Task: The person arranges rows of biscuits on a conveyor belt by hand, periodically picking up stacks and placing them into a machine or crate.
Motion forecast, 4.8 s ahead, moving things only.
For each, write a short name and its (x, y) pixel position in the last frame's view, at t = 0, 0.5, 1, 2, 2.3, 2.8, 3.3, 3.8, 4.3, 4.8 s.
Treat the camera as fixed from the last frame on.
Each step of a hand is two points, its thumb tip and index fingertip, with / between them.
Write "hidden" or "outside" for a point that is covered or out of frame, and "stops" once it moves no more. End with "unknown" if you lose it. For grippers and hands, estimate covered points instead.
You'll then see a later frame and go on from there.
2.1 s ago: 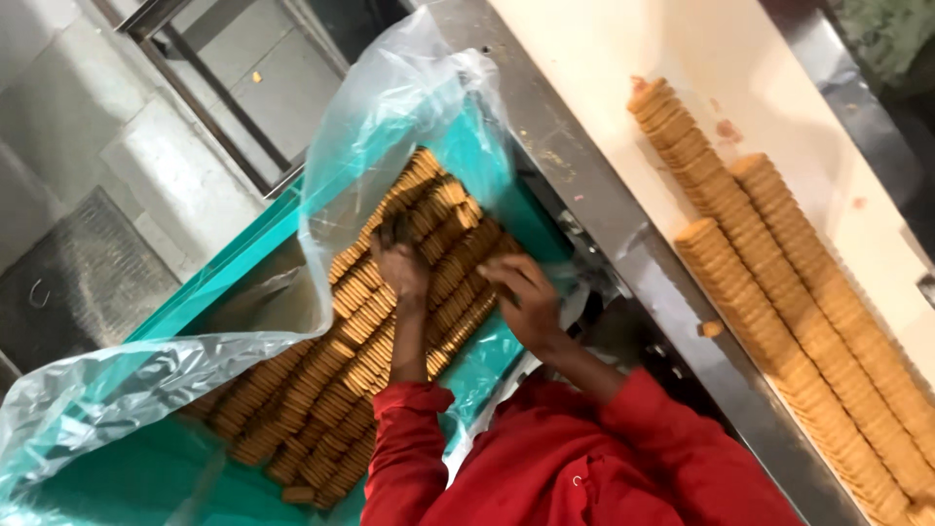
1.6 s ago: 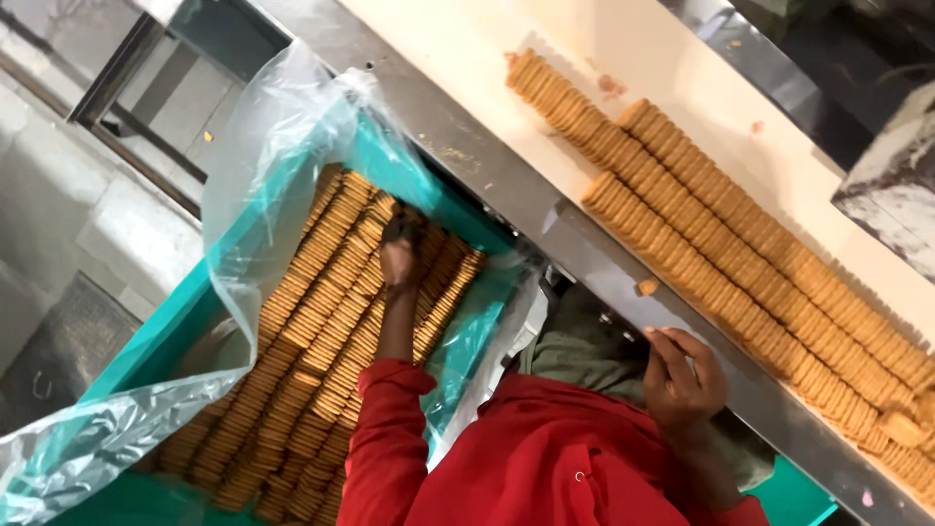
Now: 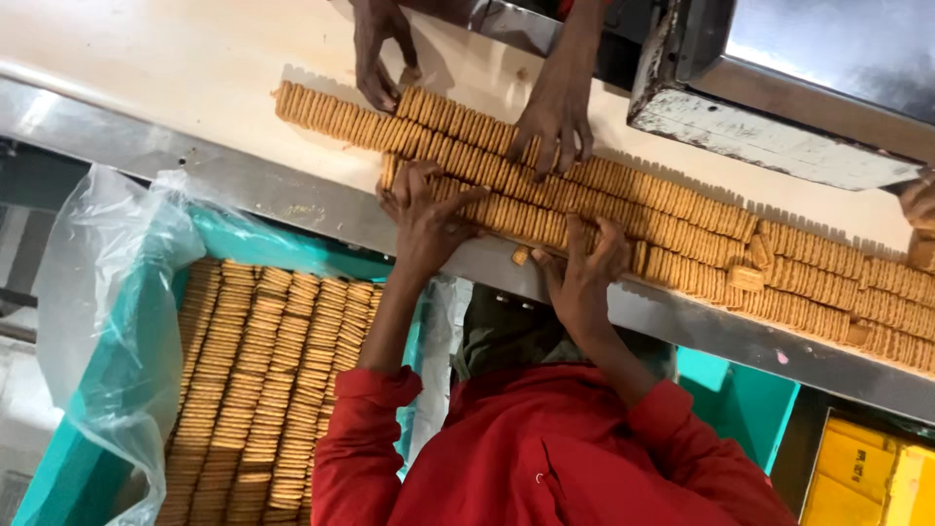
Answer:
long stack of biscuits: (504, 216) (484, 222) (308, 342) hidden hidden hidden hidden hidden hidden hidden
short stack of biscuits: (606, 209) (606, 209) (606, 209) (606, 209) (606, 209) (615, 228) (605, 242) (587, 248) (565, 248) (493, 260)
left hand: (483, 236)/(480, 196) (464, 245)/(466, 206) (294, 377)/(282, 359) (482, 195)/(468, 152) (562, 256)/(557, 204) (537, 240)/(553, 193) (533, 262)/(556, 211) (541, 261)/(552, 220) (536, 255)/(533, 218) (474, 295)/(441, 266)
right hand: (535, 252)/(570, 215) (529, 249)/(541, 206) (349, 332)/(308, 321) (580, 274)/(631, 241) (583, 274)/(631, 240) (585, 260)/(633, 235) (580, 263)/(607, 226) (561, 259)/(568, 222) (548, 248)/(543, 216) (485, 271)/(456, 264)

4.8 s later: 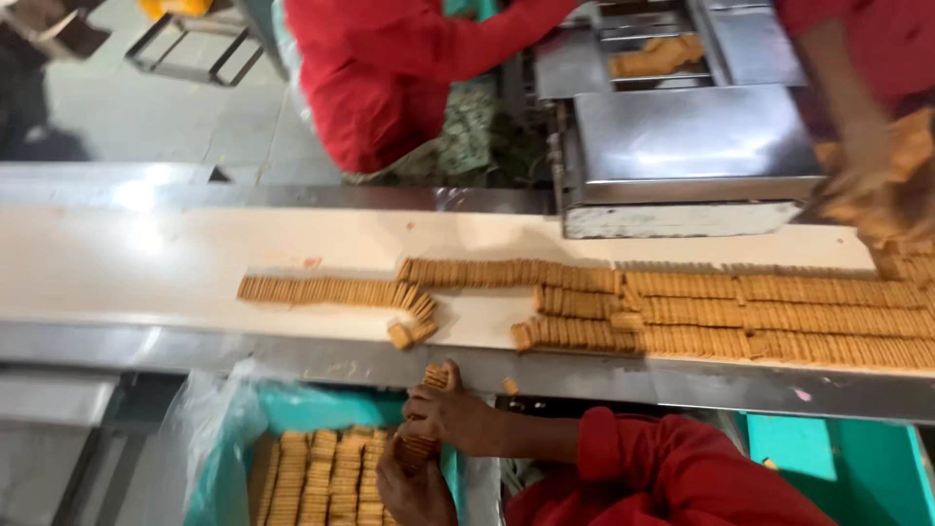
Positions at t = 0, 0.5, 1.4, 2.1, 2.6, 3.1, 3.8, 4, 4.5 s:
short stack of biscuits: (424, 416) outside outside hidden hidden hidden hidden hidden hidden
long stack of biscuits: (614, 340) (614, 340) (614, 340) (614, 340) (612, 365) (589, 374) (448, 478) outside outside
left hand: (435, 457)/(397, 439) outside outside (503, 393)/(473, 360) (578, 374)/(560, 330) (593, 377)/(580, 336) outside outside outside
right hand: (431, 429)/(405, 432) outside outside (578, 422)/(596, 383) (668, 380)/(721, 345) (639, 382)/(651, 337) (455, 511)/(427, 482) outside outside

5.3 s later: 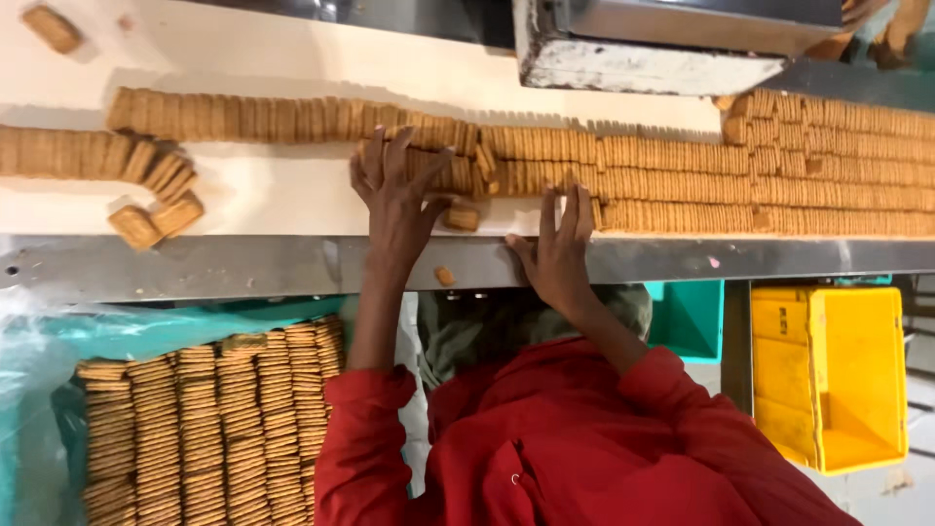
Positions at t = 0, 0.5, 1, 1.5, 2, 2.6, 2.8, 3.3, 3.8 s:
long stack of biscuits: (467, 175) (465, 170) (456, 172) (437, 171) (134, 451) hidden hidden hidden hidden
short stack of biscuits: (650, 218) (650, 218) (650, 218) (650, 218) (650, 218) (650, 218) (650, 218) (559, 256) (563, 243)
left hand: (448, 200)/(447, 154) (490, 193)/(477, 150) (485, 186)/(465, 149) (427, 213)/(427, 159) (131, 502)/(68, 525) (474, 352)/(469, 340) (638, 306)/(635, 264) (574, 257)/(588, 255) (593, 263)/(602, 217)
right hand: (512, 237)/(557, 190) (524, 199)/(551, 153) (491, 199)/(511, 156) (479, 212)/(479, 171) (142, 468)/(85, 472) (533, 398)/(519, 395) (686, 317)/(698, 295) (663, 272)/(688, 234) (680, 273)/(690, 226)

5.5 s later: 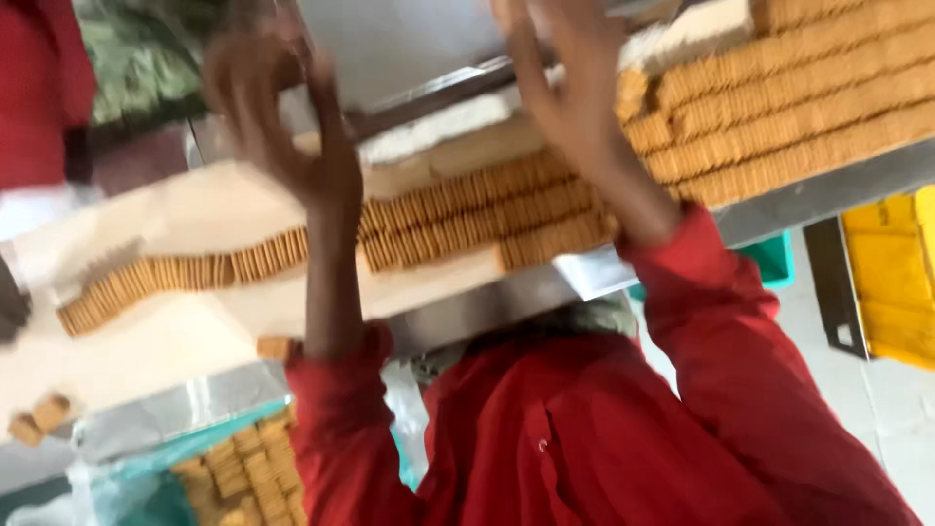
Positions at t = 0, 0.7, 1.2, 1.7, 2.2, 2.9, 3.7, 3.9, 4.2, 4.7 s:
short stack of biscuits: (431, 241) (442, 255) (429, 282) (359, 322) outside outside hidden hidden hidden hidden
short stack of biscuits: (555, 241) (555, 241) (555, 241) (555, 241) (555, 241) (555, 241) (555, 241) (555, 241) (555, 241) (493, 282)
left hand: (318, 126)/(295, 125) (400, 306)/(380, 270) (404, 334)/(379, 295) (354, 366)/(321, 322) outside outside (428, 293)/(422, 275) (452, 307)/(439, 283) (443, 318)/(443, 287) (441, 321)/(434, 288)
right hand: (535, 98)/(534, 75) (491, 265)/(482, 235) (478, 281)/(471, 253) (369, 342)/(341, 310) outside outside outside unknown

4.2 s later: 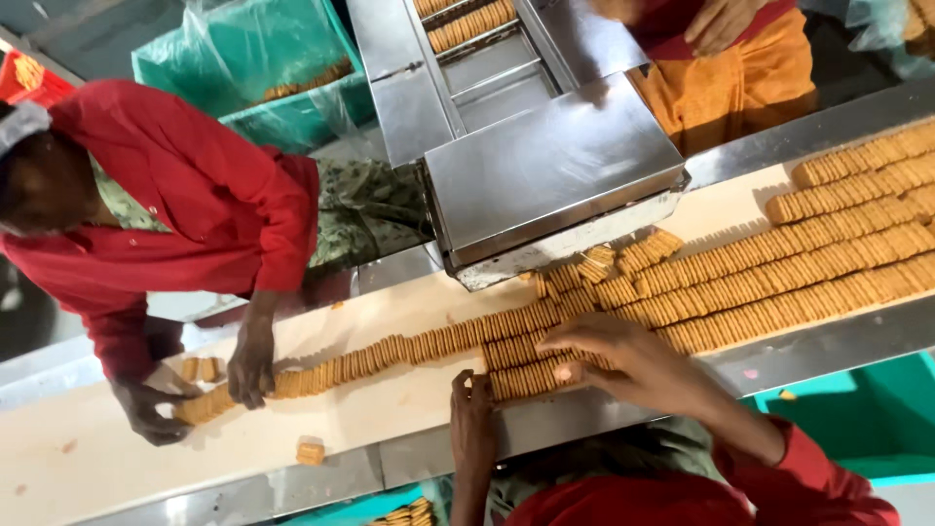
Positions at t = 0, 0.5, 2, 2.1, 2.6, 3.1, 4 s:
short stack of biscuits: (533, 378) (524, 379) (529, 176) (536, 137) (469, 105) hidden hidden
left hand: (482, 412)/(484, 383) (479, 413)/(474, 381) (501, 216)/(480, 173) (504, 172)/(493, 127) (461, 122)/(449, 91) (426, 227)/(414, 222) (529, 371)/(517, 342)
right hand: (566, 377)/(540, 353) (570, 400)/(567, 374) (510, 218)/(488, 170) (512, 173)/(503, 122) (479, 109)/(472, 78) (573, 176)/(566, 169) (604, 351)/(601, 315)

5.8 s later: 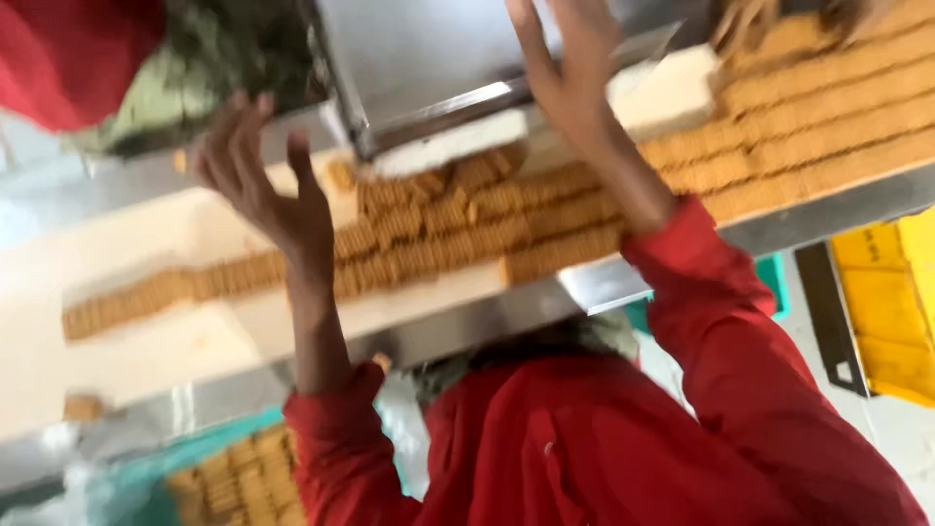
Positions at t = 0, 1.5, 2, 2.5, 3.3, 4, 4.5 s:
short stack of biscuits: (562, 253) (442, 148) (411, 18) hidden hidden hidden hidden
short stack of biscuits: hidden (551, 333) (551, 333) (551, 333) (520, 335) (491, 334) outside
left hand: (298, 144)/(263, 123) (410, 211)/(390, 164) (406, 39)/(393, 2) (402, 64)/(393, 40) (499, 379)/(452, 348) (449, 349)/(438, 309) outside

